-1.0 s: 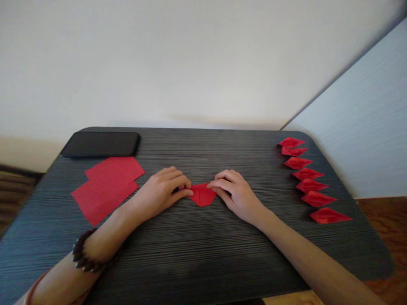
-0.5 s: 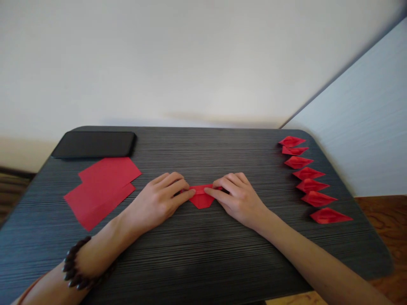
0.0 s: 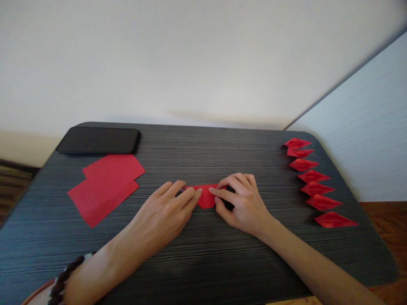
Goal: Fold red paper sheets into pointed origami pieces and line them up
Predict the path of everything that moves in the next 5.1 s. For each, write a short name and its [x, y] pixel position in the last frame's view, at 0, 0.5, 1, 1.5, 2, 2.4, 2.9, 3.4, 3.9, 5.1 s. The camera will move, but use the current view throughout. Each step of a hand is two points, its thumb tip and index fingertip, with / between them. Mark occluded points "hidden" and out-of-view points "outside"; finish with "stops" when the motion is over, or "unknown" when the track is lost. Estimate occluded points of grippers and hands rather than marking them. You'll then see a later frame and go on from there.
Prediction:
red folded origami paper: [206, 195] [207, 195] [210, 196] [208, 196] [208, 197] [207, 197] [208, 195] [206, 193] [209, 199] [204, 187]
left hand: [190, 206]/[196, 201] [190, 206]/[199, 196] [193, 205]/[203, 195] [194, 193]/[196, 192] [200, 188]/[199, 180] [192, 189]/[189, 180] [196, 196]/[200, 177] [199, 196]/[202, 184] [202, 204]/[211, 200] [187, 196]/[200, 192]
right hand: [218, 197]/[210, 193] [222, 187]/[212, 180] [220, 186]/[216, 177] [221, 187]/[212, 178] [218, 188]/[210, 180] [219, 187]/[210, 178] [219, 187]/[211, 177] [215, 194]/[216, 190] [218, 200]/[215, 199] [219, 197]/[212, 194]

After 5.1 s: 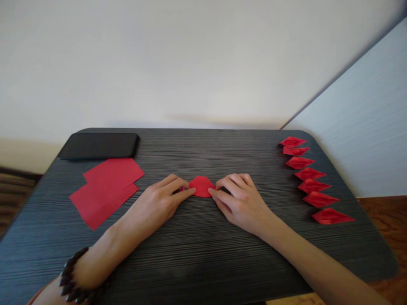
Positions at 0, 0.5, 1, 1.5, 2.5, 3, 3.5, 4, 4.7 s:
left hand: [185, 197]/[198, 192] [179, 198]/[192, 198] [189, 193]/[191, 190] [189, 187]/[186, 188] [194, 184]/[193, 186] [190, 184]/[188, 181] [194, 188]/[192, 187] [194, 188]/[192, 186] [197, 190]/[193, 186]
right hand: [217, 197]/[210, 194] [217, 194]/[211, 194] [213, 189]/[213, 192] [216, 187]/[214, 189] [218, 186]/[212, 182] [223, 186]/[212, 182] [205, 189]/[206, 177] [224, 183]/[211, 168] [206, 188]/[205, 177]

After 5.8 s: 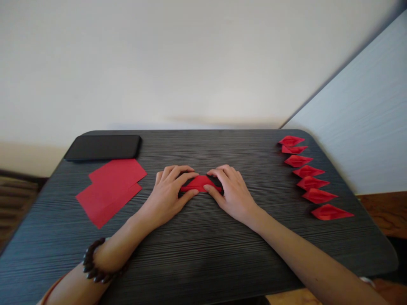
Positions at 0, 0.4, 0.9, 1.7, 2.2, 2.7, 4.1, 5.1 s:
left hand: [197, 189]/[199, 176] [193, 184]/[193, 183] [197, 188]/[199, 185] [195, 188]/[198, 184] [197, 189]/[202, 183] [197, 191]/[203, 186] stops
right hand: [206, 187]/[208, 176] [211, 188]/[208, 187] [211, 188]/[208, 187] [212, 186]/[208, 184] [212, 187]/[206, 180] [211, 187]/[207, 184] [207, 189]/[210, 185] [207, 189]/[206, 186]

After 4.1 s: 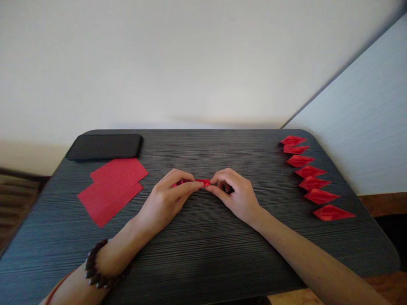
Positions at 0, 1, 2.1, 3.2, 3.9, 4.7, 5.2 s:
red folded origami paper: [198, 181] [201, 184] [194, 187] [186, 197] [183, 201] [189, 197] [195, 188]
left hand: [195, 189]/[204, 186] [197, 191]/[202, 188] [198, 190]/[201, 182] [202, 189]/[202, 194] [203, 193]/[202, 199] [203, 197]/[203, 203] [203, 192]/[202, 185]
right hand: [209, 189]/[211, 184] [209, 189]/[208, 185] [212, 187]/[208, 184] [208, 191]/[205, 188] [207, 198]/[204, 194] [211, 202]/[208, 207] [218, 187]/[219, 195]

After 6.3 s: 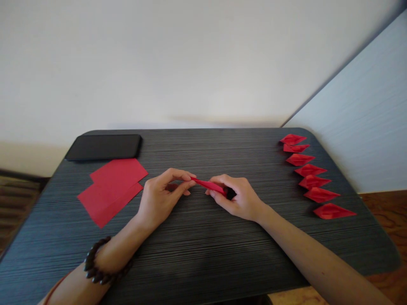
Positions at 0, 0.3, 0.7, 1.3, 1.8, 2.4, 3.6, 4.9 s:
red folded origami paper: [211, 186] [211, 186] [212, 182] [209, 186] [212, 187] [215, 183] [201, 175] [202, 179]
left hand: [193, 183]/[189, 181] [194, 184]/[190, 180] [192, 185]/[190, 180] [191, 185]/[194, 184] [193, 182]/[194, 180] [194, 189]/[196, 185] [182, 172]/[178, 170] [186, 173]/[182, 169]
right hand: [213, 195]/[207, 186] [213, 192]/[207, 188] [213, 188]/[208, 186] [212, 191]/[202, 186] [210, 192]/[203, 188] [213, 186]/[209, 175] [221, 176]/[218, 176] [221, 180]/[222, 168]

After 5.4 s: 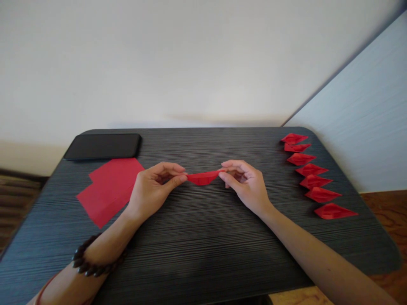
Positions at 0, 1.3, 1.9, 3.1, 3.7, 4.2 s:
red folded origami paper: [203, 178] [195, 175] [202, 188] [198, 195] [202, 185] [200, 184]
left hand: [187, 177]/[182, 171] [192, 176]/[189, 167] [201, 186]/[201, 172] [196, 187]/[203, 180] [197, 183]/[202, 172] [196, 181]/[198, 170]
right hand: [221, 175]/[222, 166] [212, 191]/[213, 188] [207, 195]/[209, 190] [207, 195]/[211, 204] [215, 186]/[204, 178] [213, 188]/[203, 180]

